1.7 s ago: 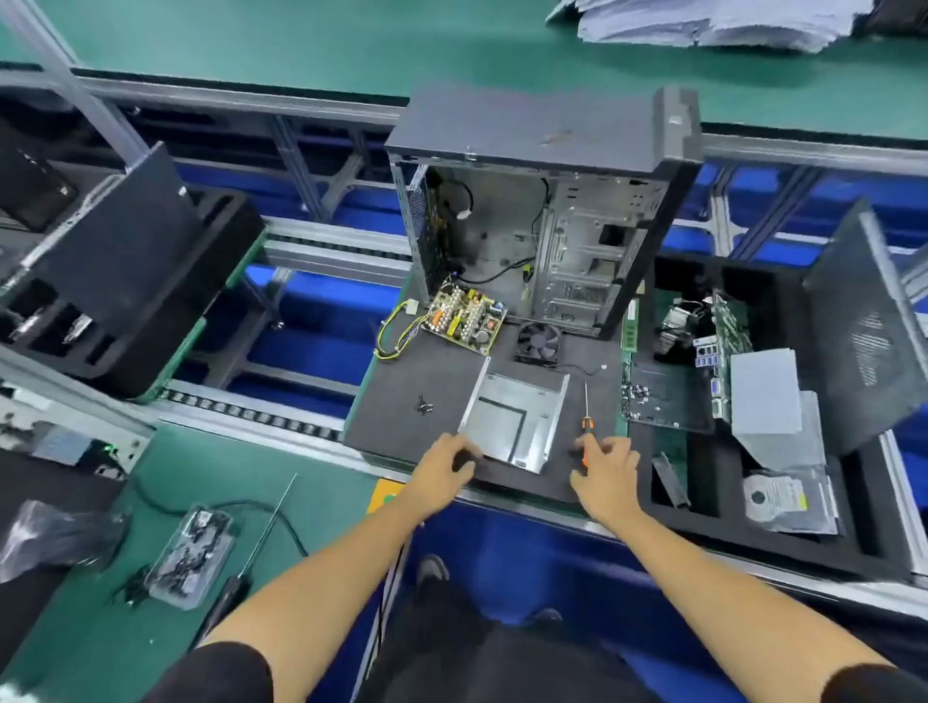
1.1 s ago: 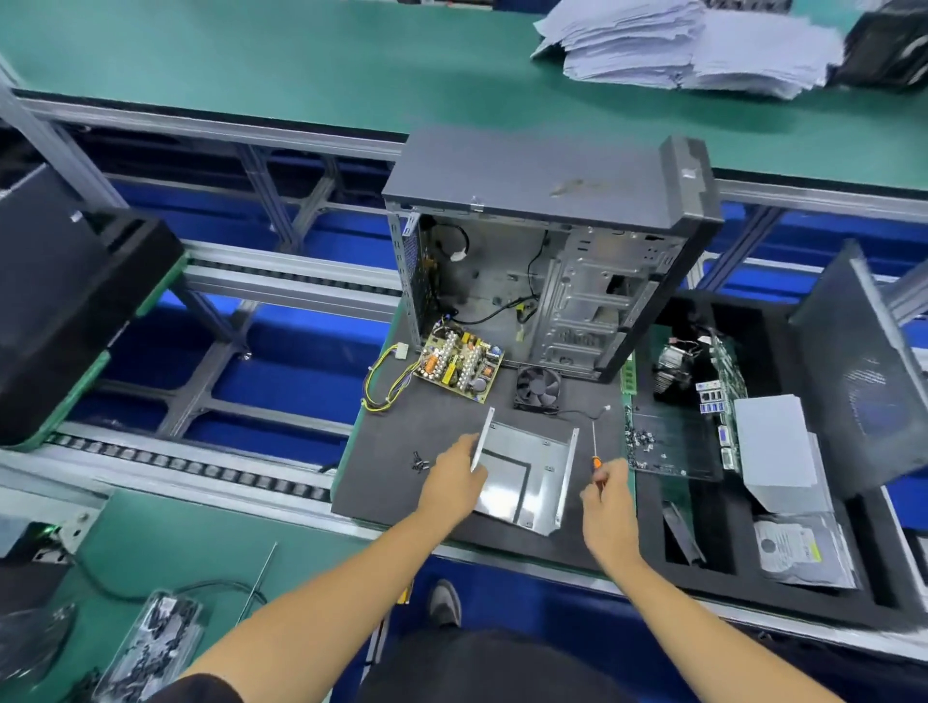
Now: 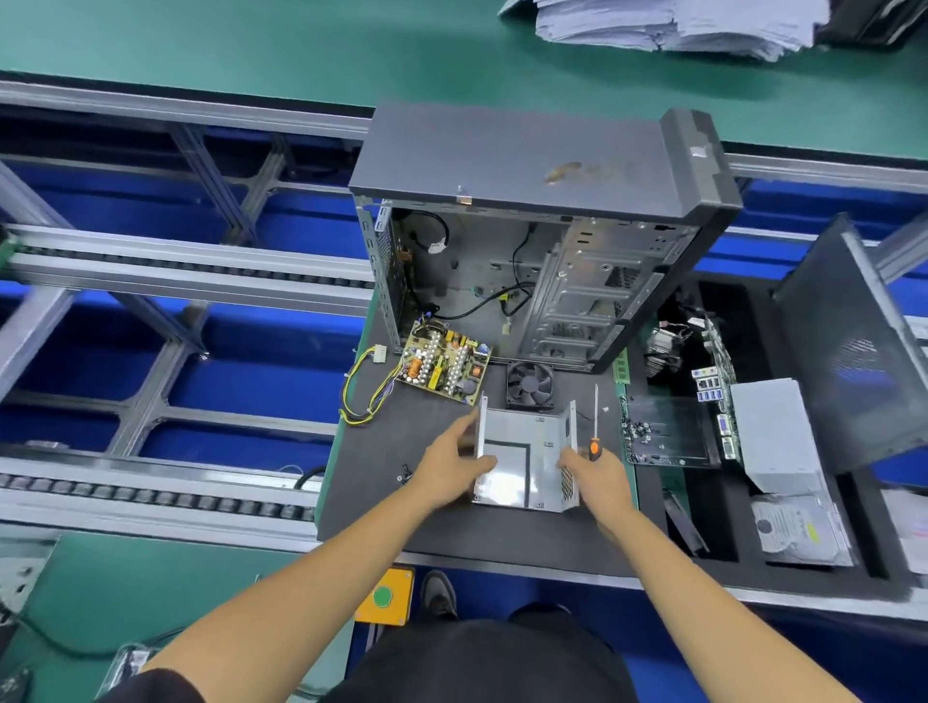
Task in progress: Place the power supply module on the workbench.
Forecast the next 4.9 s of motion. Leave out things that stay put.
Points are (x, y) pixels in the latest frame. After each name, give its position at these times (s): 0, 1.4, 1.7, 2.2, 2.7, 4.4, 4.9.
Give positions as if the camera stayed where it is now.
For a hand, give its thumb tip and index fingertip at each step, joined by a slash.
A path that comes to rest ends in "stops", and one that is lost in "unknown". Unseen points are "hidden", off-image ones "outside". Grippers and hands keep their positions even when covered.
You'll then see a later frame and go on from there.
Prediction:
silver metal power supply casing: (525, 458) (512, 479) (506, 476) (503, 474) (501, 477) (488, 493) (537, 501)
power supply circuit board with wires: (444, 362) (444, 362) (444, 362) (454, 367) (448, 367) (322, 292) (494, 285)
orange and black screwdriver: (594, 439) (590, 445) (574, 449) (522, 493) (522, 497) (490, 443) (509, 377)
left hand: (492, 459)/(478, 408) (483, 426)/(519, 423) (488, 406)/(488, 371) (427, 389)/(459, 332) (424, 398)/(440, 368) (319, 349)/(315, 298) (405, 309)/(449, 269)
right hand: (559, 461)/(569, 470) (572, 462)/(562, 470) (556, 466)/(552, 472) (526, 543)/(516, 513) (529, 533)/(528, 516) (475, 454)/(469, 458) (490, 312)/(455, 319)

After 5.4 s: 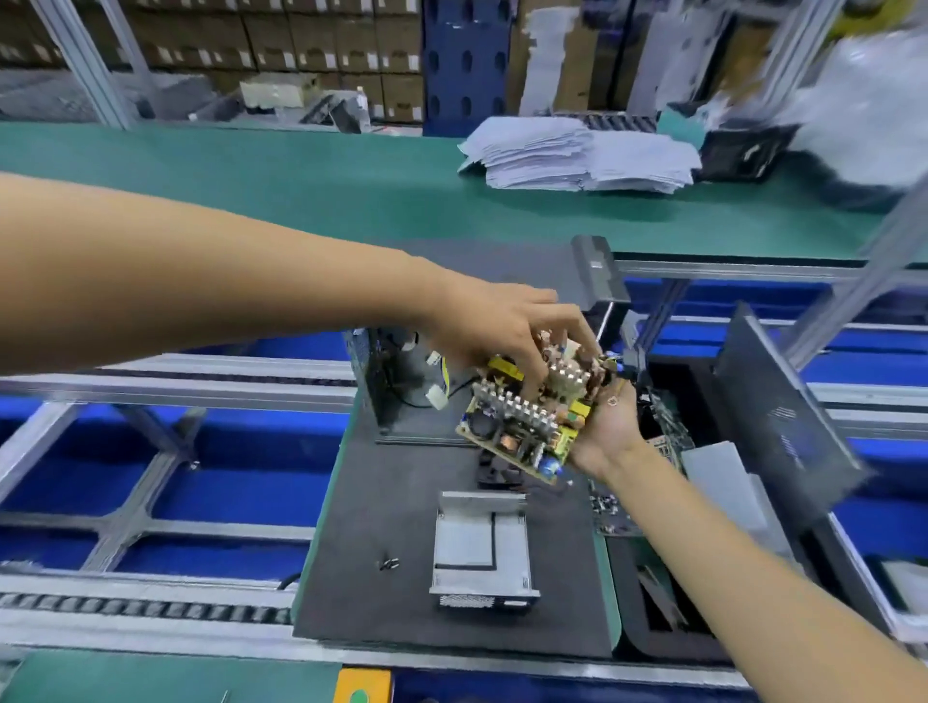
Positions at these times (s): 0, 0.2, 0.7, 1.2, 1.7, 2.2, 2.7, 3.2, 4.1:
power supply circuit board with wires: (534, 406) (554, 394) (545, 401) (526, 441) (484, 481) (491, 526) (514, 542) (494, 543) (490, 542)
orange and black screwdriver: (603, 330) (627, 354) (609, 385) (586, 399) (520, 375) (577, 412) (601, 459) (569, 468) (573, 470)
left hand: (491, 367)/(520, 400) (510, 345)/(582, 362) (560, 464)/(495, 377) (524, 503)/(498, 408) (480, 539)/(449, 457) (468, 583)/(467, 487) (491, 596)/(503, 495) (475, 559)/(502, 504) (490, 566)/(498, 506)
right hand: (599, 354)/(536, 346) (617, 369)/(560, 347) (595, 395)/(539, 380) (568, 394)/(576, 423) (474, 407)/(498, 402) (525, 442)/(559, 440) (556, 478)/(567, 480) (543, 484)/(553, 488) (551, 483)/(564, 486)

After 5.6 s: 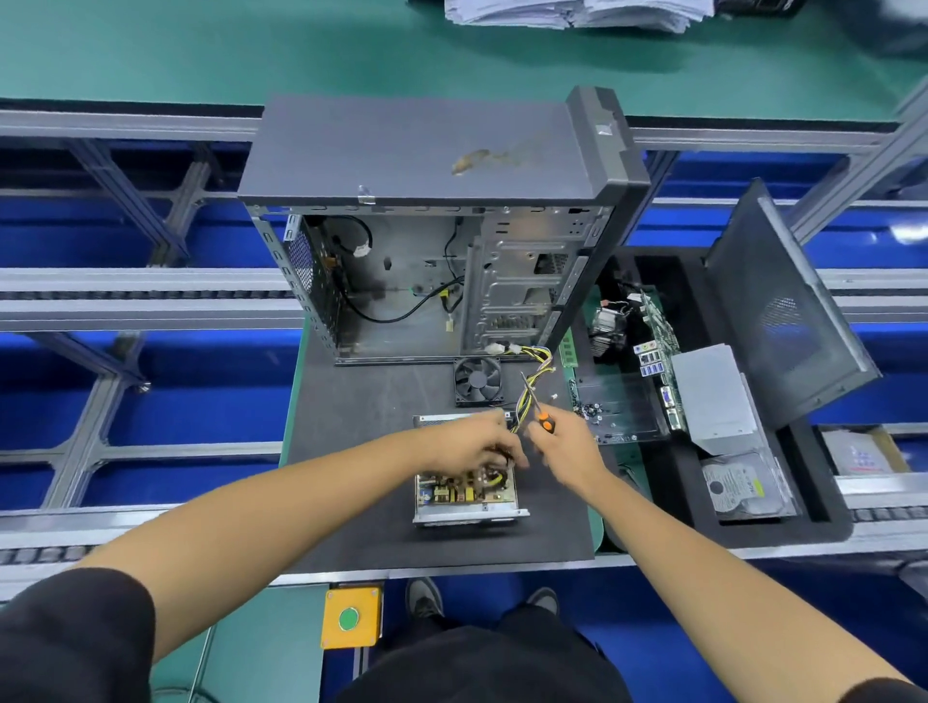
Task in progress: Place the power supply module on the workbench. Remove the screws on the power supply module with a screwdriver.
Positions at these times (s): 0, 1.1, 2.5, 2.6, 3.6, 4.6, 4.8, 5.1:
orange and black screwdriver: (541, 415) (480, 411) (451, 406) (451, 408) (438, 423) (435, 407) (442, 408) (476, 414)
small screw: hidden hidden hidden (361, 488) (378, 437) (382, 418) (382, 418) hidden
left hand: (501, 461)/(522, 462) (359, 457)/(350, 445) (357, 487)/(355, 481) (359, 485)/(356, 481) (371, 442)/(366, 436) (383, 424)/(377, 416) (375, 414)/(382, 399) (407, 462)/(402, 461)
right hand: (532, 427)/(537, 439) (498, 426)/(501, 410) (470, 418)/(472, 406) (469, 418)/(472, 406) (454, 426)/(453, 418) (452, 414)/(445, 405) (460, 412)/(454, 404) (493, 417)/(484, 411)

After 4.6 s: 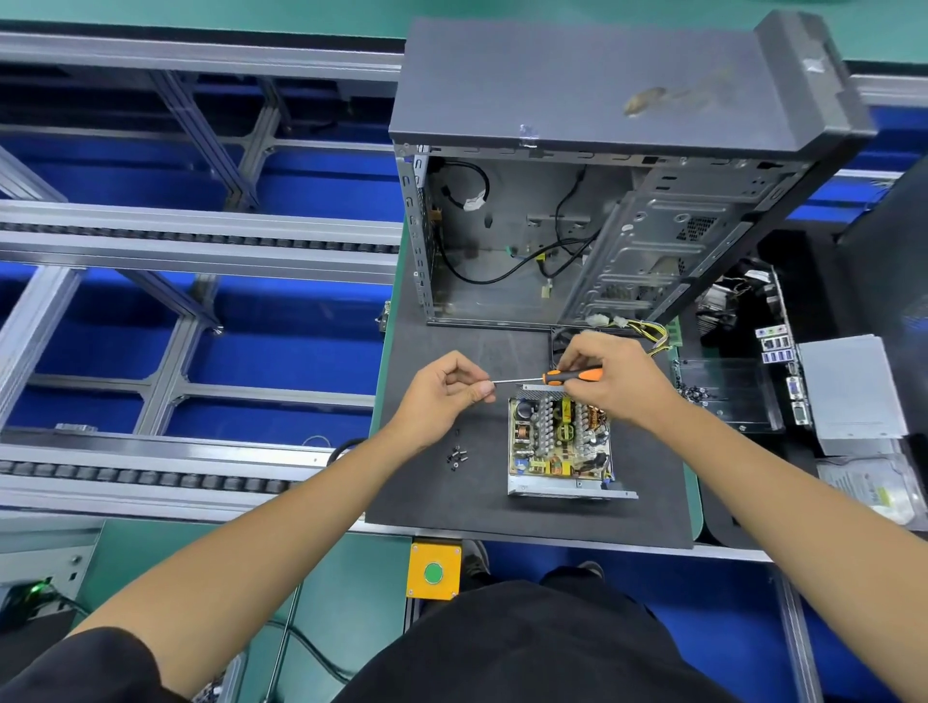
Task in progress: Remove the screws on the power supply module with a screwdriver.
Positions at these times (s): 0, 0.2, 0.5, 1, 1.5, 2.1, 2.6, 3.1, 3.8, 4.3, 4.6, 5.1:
orange and black screwdriver: (551, 377) (560, 379) (596, 388) (650, 391) (660, 382) (663, 396) (667, 424) (664, 429) (658, 437) (658, 441) (657, 441) (648, 442)
left hand: (490, 388)/(484, 380) (486, 377)/(488, 363) (511, 430)/(506, 428) (587, 474)/(586, 474) (584, 483)/(584, 485) (568, 477)/(570, 480) (571, 480)/(567, 475) (579, 478)/(577, 478) (587, 476)/(579, 471) (577, 474)/(577, 477) (591, 471)/(575, 474) (585, 474)/(577, 478)
right hand: (570, 385)/(562, 375) (581, 384)/(573, 376) (616, 392)/(605, 386) (669, 396)/(658, 384) (676, 388)/(667, 379) (688, 398)/(673, 392) (696, 415)/(677, 417) (692, 422)/(675, 424) (680, 433)/(668, 432) (681, 435)/(667, 436) (681, 435)/(668, 438) (668, 439)/(662, 439)

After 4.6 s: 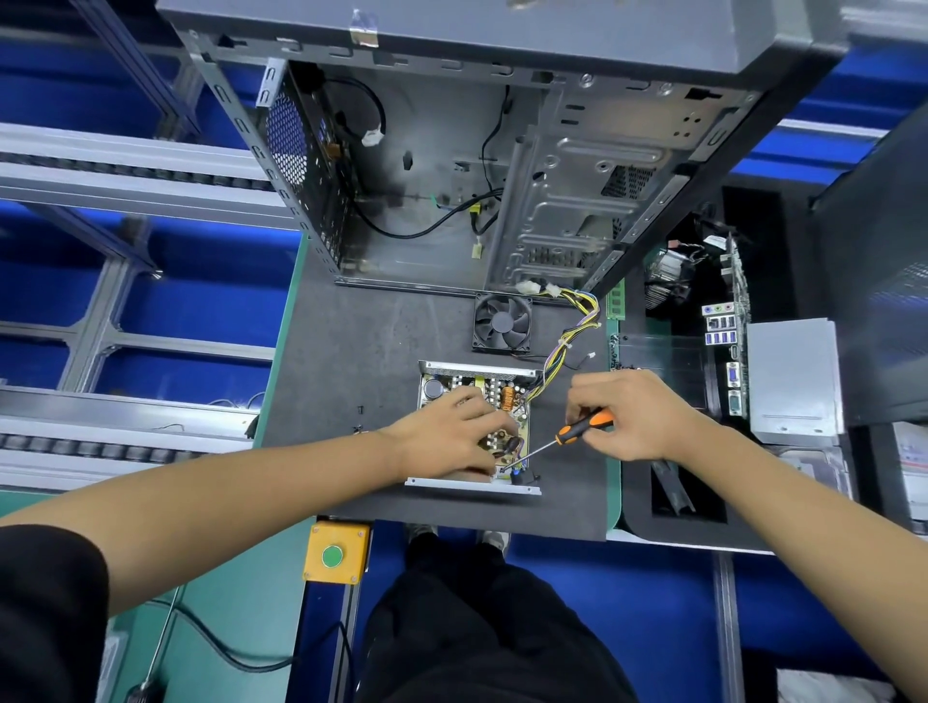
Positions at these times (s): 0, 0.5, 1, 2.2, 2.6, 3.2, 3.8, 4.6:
orange and black screwdriver: (567, 433) (559, 433) (560, 433) (559, 437) (554, 440) (547, 438) stops
left hand: (499, 460)/(483, 461) (492, 463)/(485, 466) (488, 460)/(483, 463) (453, 442)/(480, 465) (447, 439)/(485, 462) (433, 441)/(478, 463) (437, 444)/(474, 462) (439, 447)/(471, 462)
right hand: (592, 429)/(580, 430) (580, 431)/(574, 431) (580, 432)/(576, 429) (581, 434)/(574, 432) (575, 434)/(571, 433) (570, 435)/(567, 431) (569, 433)/(564, 431) (564, 434)/(559, 431)

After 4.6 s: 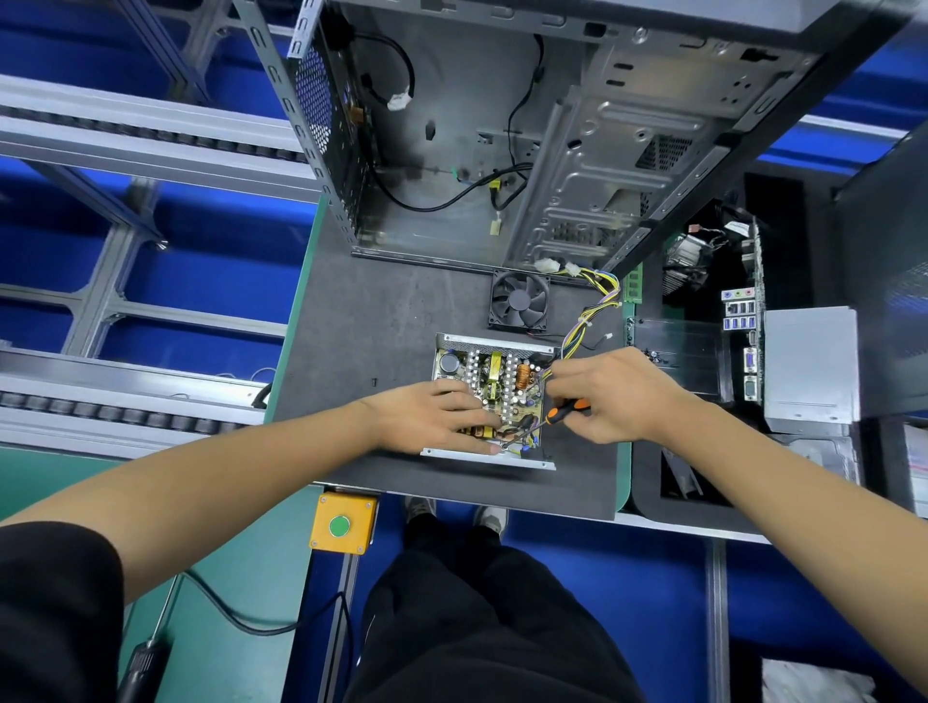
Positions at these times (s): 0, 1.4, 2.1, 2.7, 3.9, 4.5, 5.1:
left hand: (452, 421)/(482, 438) (450, 421)/(494, 438) (451, 422)/(493, 440) (451, 423)/(495, 438) (456, 418)/(492, 434) (455, 420)/(489, 435) (450, 421)/(465, 423)
right hand: (580, 412)/(576, 408) (579, 418)/(576, 408) (572, 421)/(567, 411) (567, 422)/(562, 414) (541, 421)/(509, 417) (523, 428)/(511, 412) (508, 431)/(484, 410)

